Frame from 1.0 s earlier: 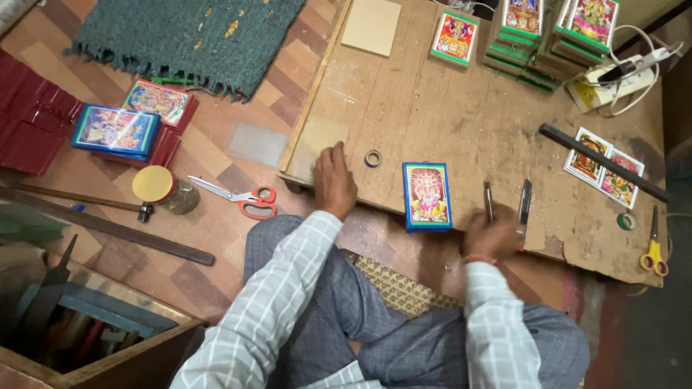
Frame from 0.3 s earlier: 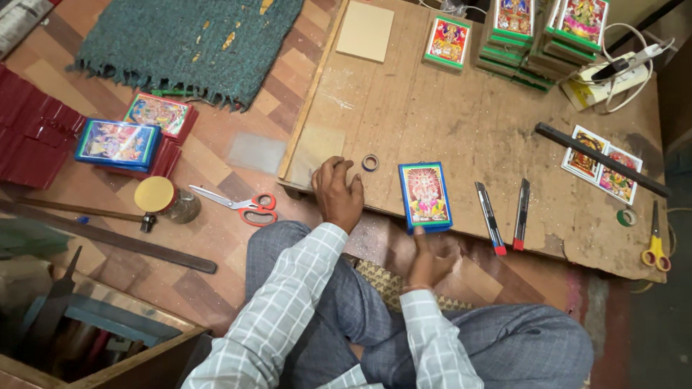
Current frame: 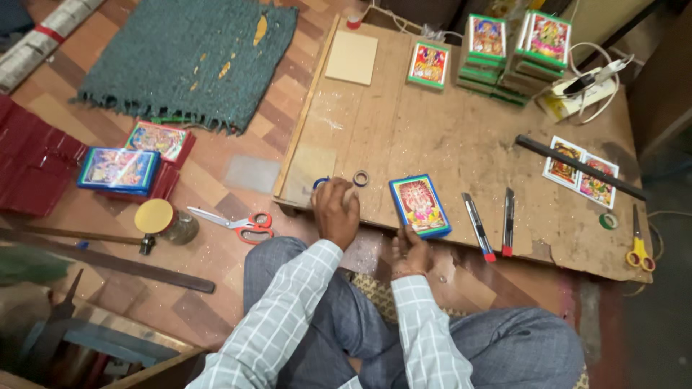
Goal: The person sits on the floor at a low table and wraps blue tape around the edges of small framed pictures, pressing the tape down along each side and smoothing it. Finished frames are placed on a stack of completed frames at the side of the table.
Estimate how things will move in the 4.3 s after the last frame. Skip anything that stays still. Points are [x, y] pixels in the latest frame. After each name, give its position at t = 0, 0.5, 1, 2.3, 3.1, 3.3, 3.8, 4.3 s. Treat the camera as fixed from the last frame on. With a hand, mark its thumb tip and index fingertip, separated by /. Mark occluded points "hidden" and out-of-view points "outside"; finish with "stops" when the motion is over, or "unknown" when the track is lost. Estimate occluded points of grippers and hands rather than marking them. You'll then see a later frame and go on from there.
blue-edged framed deity picture: [419, 206] [425, 209] [426, 214] [425, 214] [423, 215] [418, 213] [412, 256] [430, 252]
left hand: [355, 195]/[351, 184] [408, 214]/[402, 202] [410, 207]/[410, 208] [421, 206]/[421, 201] [409, 220]/[412, 210] [412, 218]/[412, 209] [419, 208]/[417, 214] [409, 271]/[406, 267]
right hand: [410, 227]/[413, 227] [435, 226]/[442, 214] [446, 216]/[444, 213] [428, 219]/[429, 207] [434, 208]/[447, 199] [447, 205]/[446, 198] [456, 224]/[447, 223] [473, 229]/[465, 235]

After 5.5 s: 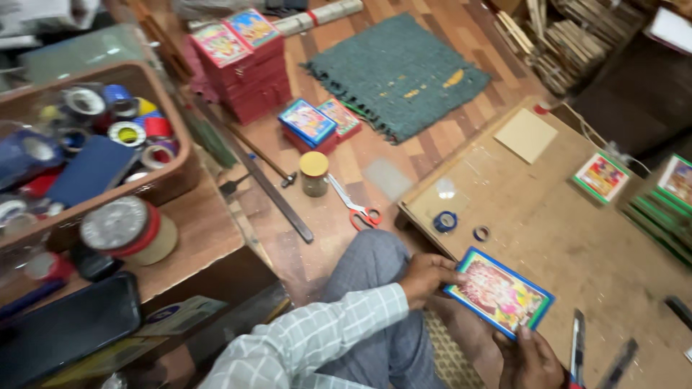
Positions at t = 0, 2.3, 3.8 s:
blue-edged framed deity picture: [498, 293] [297, 118] hidden
green-edged deity picture: [601, 176] [601, 176] [577, 269]
left hand: [462, 277]/[461, 274] [325, 88]/[320, 83] [568, 260]/[573, 276]
right hand: [526, 330]/[517, 321] [454, 304]/[455, 304] [583, 303]/[601, 291]

